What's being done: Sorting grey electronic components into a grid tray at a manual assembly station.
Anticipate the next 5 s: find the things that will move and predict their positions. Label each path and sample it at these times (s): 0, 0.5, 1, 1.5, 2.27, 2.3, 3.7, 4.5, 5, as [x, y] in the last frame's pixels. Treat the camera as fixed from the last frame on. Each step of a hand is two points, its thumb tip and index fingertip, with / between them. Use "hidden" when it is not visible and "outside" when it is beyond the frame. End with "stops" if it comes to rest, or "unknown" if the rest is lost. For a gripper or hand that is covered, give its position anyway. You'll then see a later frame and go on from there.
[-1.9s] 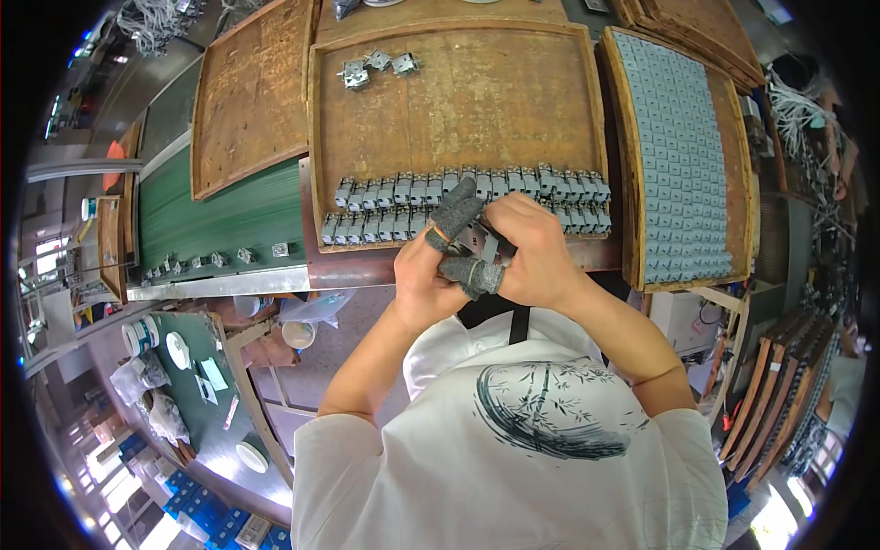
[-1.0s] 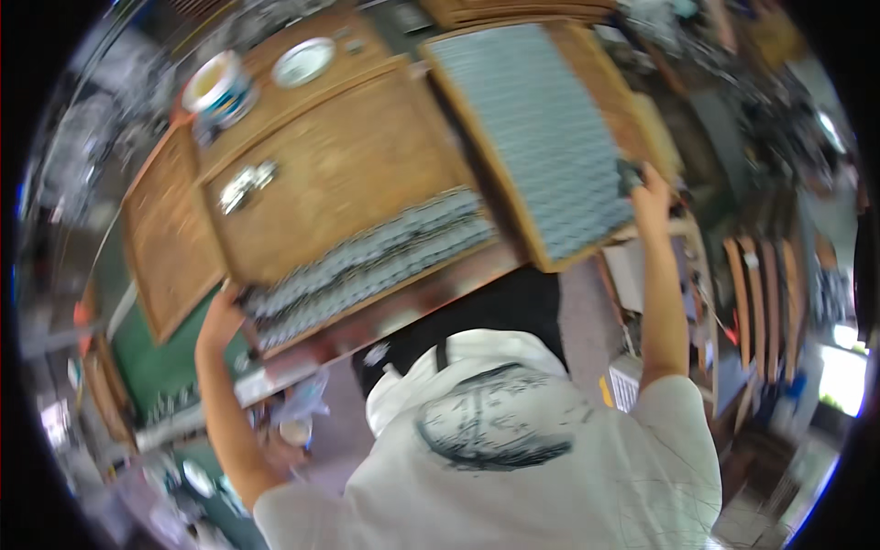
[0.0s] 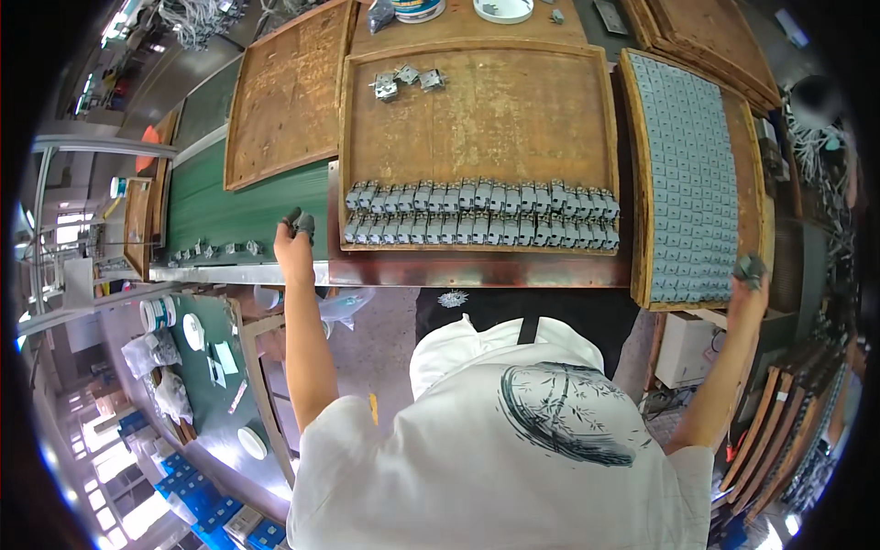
metal switch body: [294, 224] [586, 242] [623, 257] [622, 256] [631, 268] [633, 261] [611, 173] stops
grey plastic cover: [747, 268] [608, 247] [616, 258] [616, 261] [623, 273] [625, 268] hidden hidden hidden
metal switch body: [254, 247] [254, 247] [254, 247] [254, 247] [254, 247] [254, 247] hidden [580, 174] [616, 191]
grey plastic cover: hidden hidden hidden hidden hidden hidden [711, 101] [605, 194] [615, 202]
left hand: [307, 223]/[302, 212] [558, 252]/[564, 213] [593, 279]/[616, 234] [591, 277]/[612, 230] [615, 294]/[638, 247] [615, 278]/[639, 235] [313, 224]/[297, 222] [562, 202]/[566, 161] [589, 229]/[603, 176]
right hand: [749, 269]/[753, 252] [610, 258]/[618, 227] [619, 270]/[632, 253] [628, 279]/[633, 258] [604, 280]/[619, 266] [610, 274]/[625, 259] [713, 92]/[708, 82] [605, 209]/[616, 179] [626, 216]/[630, 194]

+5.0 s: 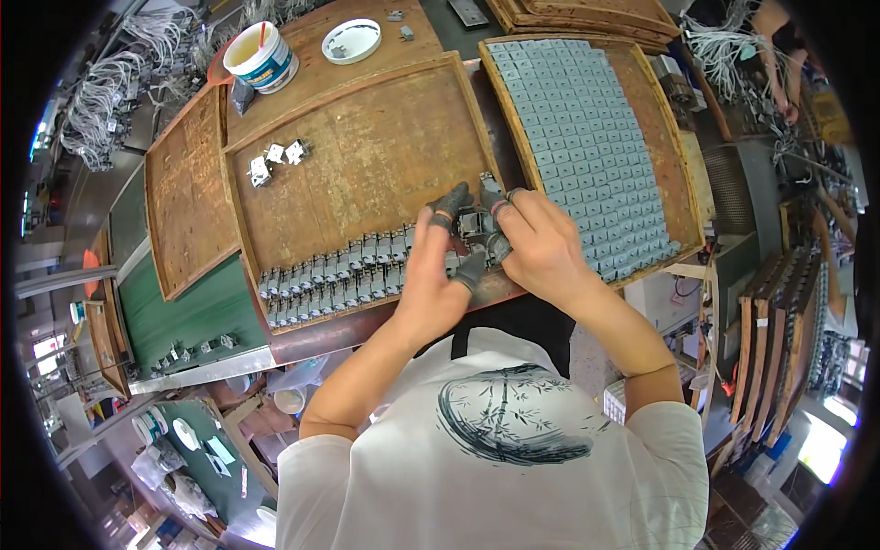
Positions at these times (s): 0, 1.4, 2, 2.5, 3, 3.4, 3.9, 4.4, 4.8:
metal switch body: [470, 224] [467, 191] [475, 189] stops
metal switch body: [296, 151] [296, 151] [295, 151] [339, 160] [431, 219] [452, 243] [470, 233] [477, 221] [489, 216]
grey plastic cover: hidden hidden [618, 51] [549, 135] [498, 209] [477, 242] [497, 239] [497, 225] [506, 219]
left hand: [471, 258]/[468, 201] [455, 212]/[464, 184] [308, 176]/[301, 154] [336, 149]/[334, 137] [439, 233]/[431, 197] [450, 258]/[449, 229] [459, 253]/[467, 220] [469, 246]/[473, 195] [479, 241]/[477, 190]
right hand: [507, 231]/[501, 211] [623, 72]/[620, 70] [616, 49]/[616, 42] [549, 130]/[543, 115] [494, 224]/[492, 196] [492, 254]/[494, 227] [520, 251]/[511, 227] [520, 236]/[509, 217] [526, 232]/[514, 213]

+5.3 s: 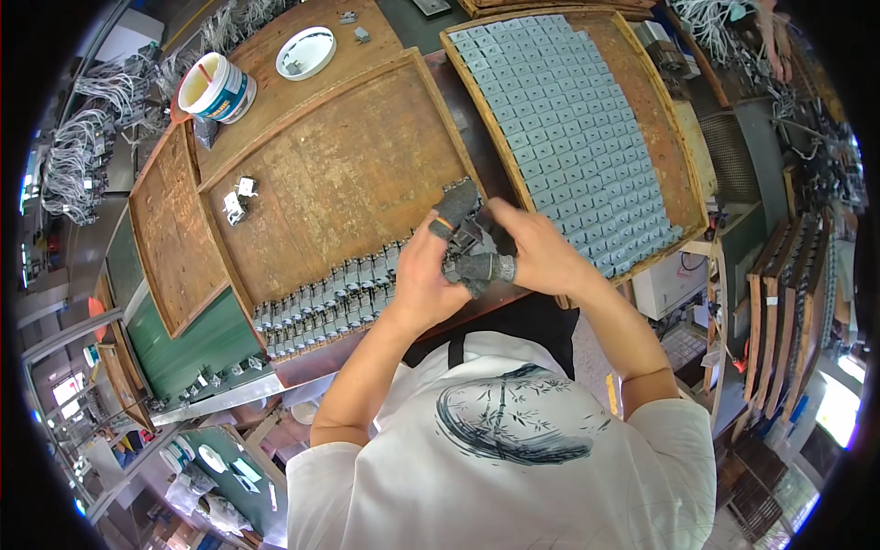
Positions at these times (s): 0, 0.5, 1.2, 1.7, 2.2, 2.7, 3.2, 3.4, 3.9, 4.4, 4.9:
metal switch body: [469, 236] [442, 213] [438, 205] stops
metal switch body: hidden hidden hidden [245, 361] [292, 315] [404, 290] [437, 292] [421, 299] [422, 288] [435, 269] [458, 281]
grey plastic cover: hidden hidden hidden [577, 78] [421, 262] [428, 276] [442, 277] [447, 277] [461, 278] [456, 261] hidden
left hand: [476, 262]/[460, 195] [448, 226]/[444, 177] [415, 235]/[408, 189] [245, 353]/[239, 360] [310, 317]/[289, 292] [418, 301]/[405, 264] [460, 307]/[433, 260] [449, 309]/[424, 266] [427, 299]/[425, 262] [436, 299]/[433, 246] [474, 304]/[460, 247]
right hand: [473, 259]/[492, 227] [521, 194]/[522, 181] [592, 27]/[599, 12] [576, 69]/[565, 55] [422, 277]/[417, 246] [453, 281]/[434, 265] [446, 300]/[449, 274] [442, 304]/[450, 269] [465, 296]/[464, 265] [485, 275]/[465, 254] [466, 302]/[472, 273]

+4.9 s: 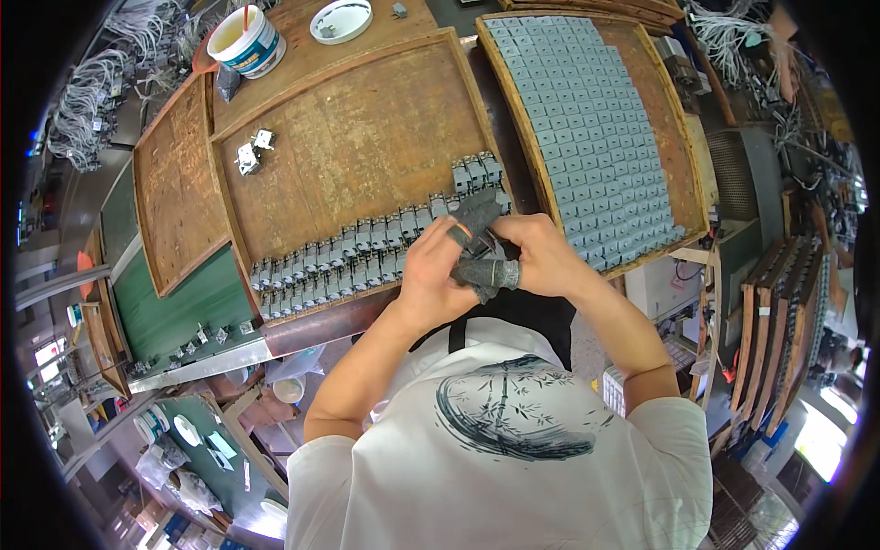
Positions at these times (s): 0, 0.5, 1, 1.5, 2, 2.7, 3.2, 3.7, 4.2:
metal switch body: [480, 243] [488, 244] [492, 254] [496, 205] [435, 180] [444, 176] stops
metal switch body: hidden hidden hidden hidden hidden hidden [232, 287] [412, 263] [452, 245]
grey plastic cover: hidden hidden hidden hidden hidden [631, 46] [575, 108] [458, 246] [469, 243]
left hand: [489, 273]/[485, 210] [499, 273]/[489, 229] [502, 277]/[493, 233] [489, 236]/[481, 190] [418, 199]/[429, 176] [234, 318]/[226, 322] [247, 283]/[234, 269] [422, 270]/[414, 228] [463, 263]/[442, 200]
right hand: [481, 270]/[489, 243] [481, 273]/[477, 242] [484, 276]/[493, 250] [492, 229]/[516, 215] [632, 63]/[632, 61] [630, 40]/[634, 32] [578, 101]/[568, 85] [471, 257]/[474, 226] [484, 253]/[482, 229]

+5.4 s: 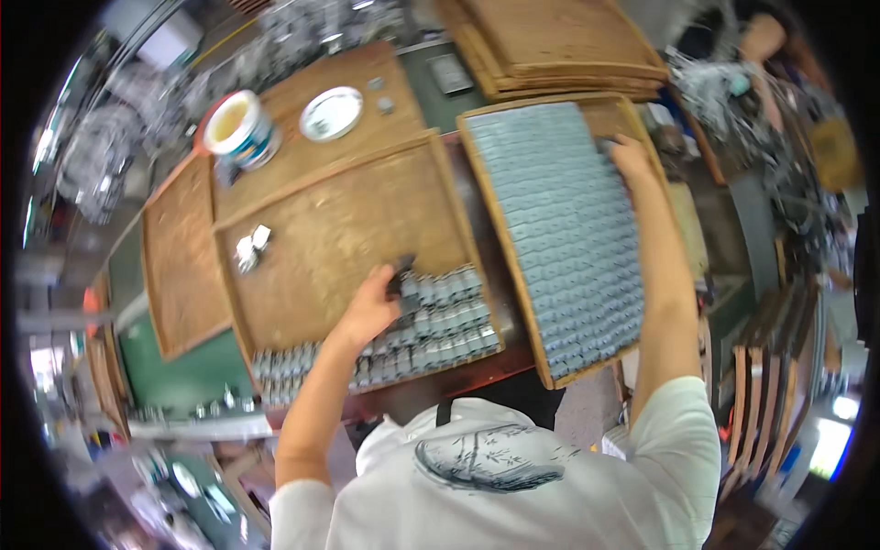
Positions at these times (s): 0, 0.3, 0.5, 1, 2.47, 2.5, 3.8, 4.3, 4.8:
metal switch body: hidden hidden [230, 408] [236, 396] [424, 381] [425, 377] [387, 280] stops
grey plastic cover: hidden [616, 127] [621, 154] [514, 272] [441, 370] [441, 367] hidden hidden hidden
left hand: [392, 305]/[402, 267] [351, 317]/[345, 288] [265, 365]/[255, 353] [249, 393]/[238, 381] [440, 390]/[428, 346] [434, 381]/[422, 338] [388, 286]/[398, 259] stops
right hand: [602, 143]/[602, 136] [612, 122]/[614, 117] [628, 150]/[622, 137] [507, 281]/[505, 254] [430, 388]/[444, 362] [432, 382]/[445, 357] [446, 330]/[435, 313] [447, 338]/[434, 318] [432, 279]/[420, 252]

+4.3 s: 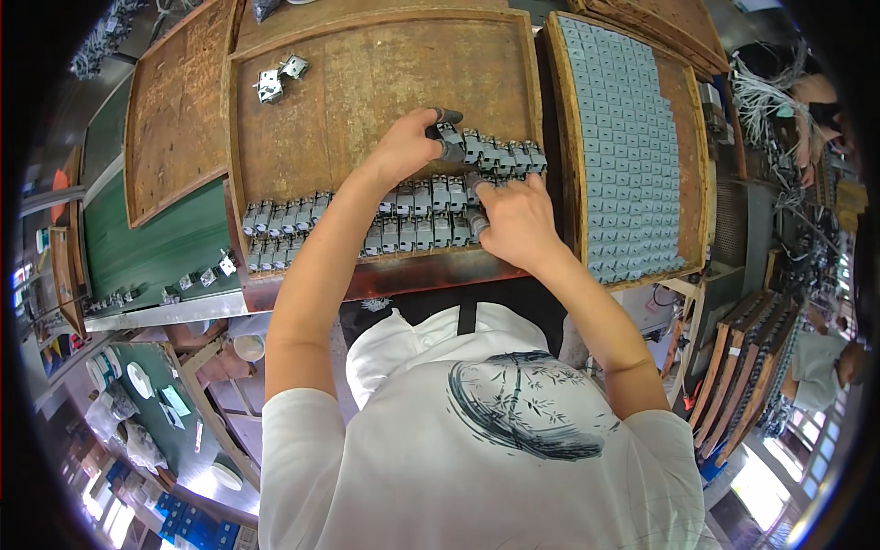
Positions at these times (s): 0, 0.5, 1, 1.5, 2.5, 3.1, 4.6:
metal switch body: [450, 136] [444, 138] [454, 148] [454, 158] stops
metal switch body: hidden hidden hidden hidden [187, 263] [456, 258] [397, 141]
grey plastic cover: hidden hidden hidden hidden [625, 139] [487, 260] hidden
left hand: [437, 147]/[449, 129] [431, 150]/[444, 124] [434, 161]/[445, 135] [421, 157]/[425, 124] [195, 257]/[189, 248] [444, 271]/[442, 230] [393, 159]/[404, 125]
right hand: [492, 217]/[484, 192] [492, 151]/[479, 124] [521, 136]/[507, 102] [687, 135]/[684, 125] [631, 134]/[626, 113] [486, 270]/[507, 245] [669, 158]/[662, 150]

